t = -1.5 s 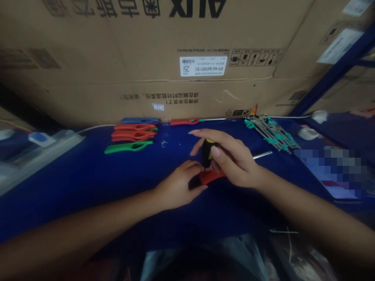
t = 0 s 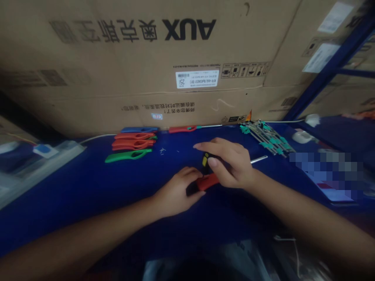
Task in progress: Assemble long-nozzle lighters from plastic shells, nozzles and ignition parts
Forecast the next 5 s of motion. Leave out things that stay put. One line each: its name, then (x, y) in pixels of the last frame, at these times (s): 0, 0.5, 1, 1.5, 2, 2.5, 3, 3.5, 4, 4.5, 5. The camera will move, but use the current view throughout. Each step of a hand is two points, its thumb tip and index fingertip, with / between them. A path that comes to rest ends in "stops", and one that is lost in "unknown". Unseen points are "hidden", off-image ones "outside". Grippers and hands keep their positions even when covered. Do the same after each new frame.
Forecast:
red long-nozzle lighter: (210, 180) (211, 179) (212, 180) (212, 180) (211, 180) (211, 180) (212, 180) (210, 180) (215, 184) (213, 182) (211, 169)
black and yellow stubby screwdriver: (207, 163) (204, 155) (214, 160) (219, 157) (207, 161) (201, 162) (205, 165) (207, 159) (204, 160) (204, 160) (236, 124)
left hand: (204, 191)/(208, 180) (204, 191)/(209, 179) (204, 191)/(209, 179) (204, 192)/(208, 179) (204, 191)/(207, 180) (205, 191)/(208, 180) (205, 192)/(207, 180) (205, 192)/(208, 179) (204, 191)/(208, 181) (204, 191)/(207, 179) (194, 172)/(201, 163)
right hand: (205, 161)/(193, 149) (210, 150)/(192, 138) (203, 160)/(199, 154) (205, 158)/(203, 148) (211, 156)/(195, 147) (207, 159)/(190, 153) (203, 165)/(194, 161) (197, 165)/(193, 151) (198, 166)/(193, 152) (204, 159)/(188, 149) (218, 127)/(224, 116)

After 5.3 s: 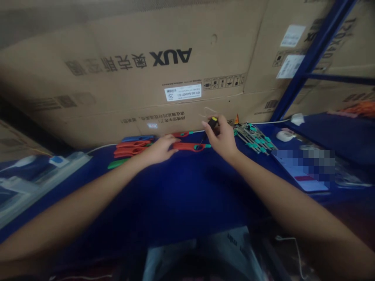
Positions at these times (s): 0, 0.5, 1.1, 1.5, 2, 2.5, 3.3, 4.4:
red long-nozzle lighter: (192, 147) (178, 141) stops
black and yellow stubby screwdriver: (213, 125) (205, 141) (213, 141) (219, 141) (225, 141) stops
red plastic shell half: (130, 149) (132, 149) (133, 149) (134, 149) (133, 150) (177, 184) (171, 171) (193, 186)
red plastic shell half: hidden hidden hidden hidden hidden (185, 186) (178, 175) (188, 164)
left hand: (178, 149)/(182, 143) (168, 145)/(170, 141) (163, 143)/(164, 140) (140, 152)/(139, 152) (140, 150)/(138, 153) (185, 190)/(180, 190) (168, 181)/(171, 176) (181, 191)/(185, 185)
right hand: (202, 125)/(206, 121) (204, 143)/(203, 139) (220, 146)/(218, 139) (210, 149)/(208, 145) (202, 152)/(200, 149) (187, 186)/(183, 182) (190, 169)/(190, 170) (199, 159)/(201, 162)

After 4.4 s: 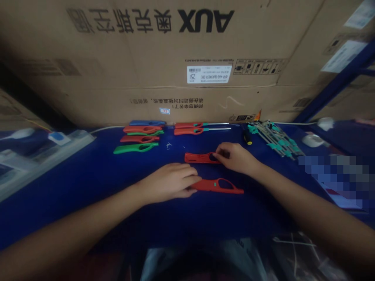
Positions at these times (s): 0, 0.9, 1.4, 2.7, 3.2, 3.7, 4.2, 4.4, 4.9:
red plastic shell half: (214, 186) (199, 161) (198, 162) (189, 162) stops
red plastic shell half: (203, 158) (204, 179) (205, 180) (196, 174) (189, 173) (197, 178) stops
metal nozzle with teal collar and wires: hidden hidden hidden (264, 129) (244, 127) (218, 154) (208, 167) (207, 168) (207, 172)
left hand: (196, 188)/(199, 182) (187, 159)/(188, 163) (187, 162)/(190, 159) (186, 176)/(187, 172) (177, 179)/(176, 178) (186, 169)/(179, 147) (196, 174)/(198, 167) (195, 173)/(197, 168) (200, 178)/(197, 176)
right hand: (215, 155)/(217, 158) (214, 174)/(227, 173) (214, 162)/(219, 161) (261, 136)/(265, 133) (240, 130)/(243, 129) (214, 158)/(214, 159) (207, 173)/(204, 169) (208, 175)/(204, 169) (209, 175)/(204, 172)

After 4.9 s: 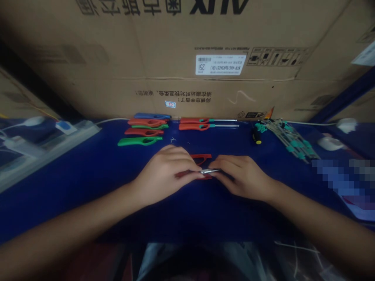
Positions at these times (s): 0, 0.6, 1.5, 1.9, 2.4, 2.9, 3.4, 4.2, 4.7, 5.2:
red plastic shell half: (203, 177) (203, 177) (203, 177) (193, 175) (193, 174) (193, 174) (193, 173) (193, 174) (194, 174) (195, 177)
metal nozzle with teal collar and wires: (212, 170) (210, 169) (214, 168) (215, 172) (214, 177) (213, 178) (216, 176) (215, 175) (215, 176) (216, 178)
left hand: (204, 176)/(202, 174) (203, 172)/(201, 179) (186, 174)/(189, 172) (181, 172)/(186, 173) (182, 172)/(185, 174) (181, 171)/(184, 173) (181, 171)/(183, 174) (182, 174)/(184, 177) (184, 174)/(186, 176) (187, 176)/(189, 178)
right hand: (213, 174)/(209, 170) (212, 171)/(210, 171) (213, 170)/(212, 170) (215, 174)/(213, 175) (215, 177)/(216, 181) (217, 180)/(219, 182) (216, 177)/(212, 177) (223, 176)/(219, 180) (220, 177)/(219, 180) (217, 176)/(216, 180)

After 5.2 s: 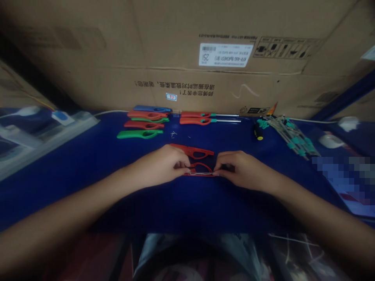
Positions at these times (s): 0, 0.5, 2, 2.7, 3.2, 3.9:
metal nozzle with teal collar and wires: (217, 173) (220, 171) (228, 171) (234, 173) (234, 172) (233, 168)
left hand: (188, 170)/(190, 172) (193, 170)/(196, 171) (189, 172)/(193, 172) (195, 176)/(205, 168) (196, 176)/(206, 173) (193, 175)/(204, 172)
right hand: (217, 171)/(216, 175) (215, 171)/(210, 169) (210, 173)/(216, 174) (208, 177)/(216, 173) (209, 176)/(215, 172) (214, 175)/(211, 175)

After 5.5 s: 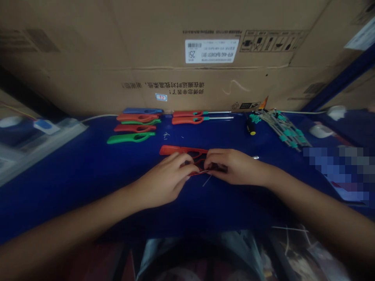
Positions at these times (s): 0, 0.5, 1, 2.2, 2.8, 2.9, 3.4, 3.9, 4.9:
metal nozzle with teal collar and wires: (226, 165) (225, 166) (225, 165) (223, 166) (225, 169) (225, 170) (226, 168) (226, 168) (237, 162)
right hand: (212, 172)/(207, 173) (212, 172)/(206, 174) (211, 169)/(206, 173) (215, 171)/(211, 173) (214, 175)/(209, 174) (214, 175)/(208, 174) (213, 175)/(207, 176) (211, 177)/(206, 176) (265, 121)/(253, 115)

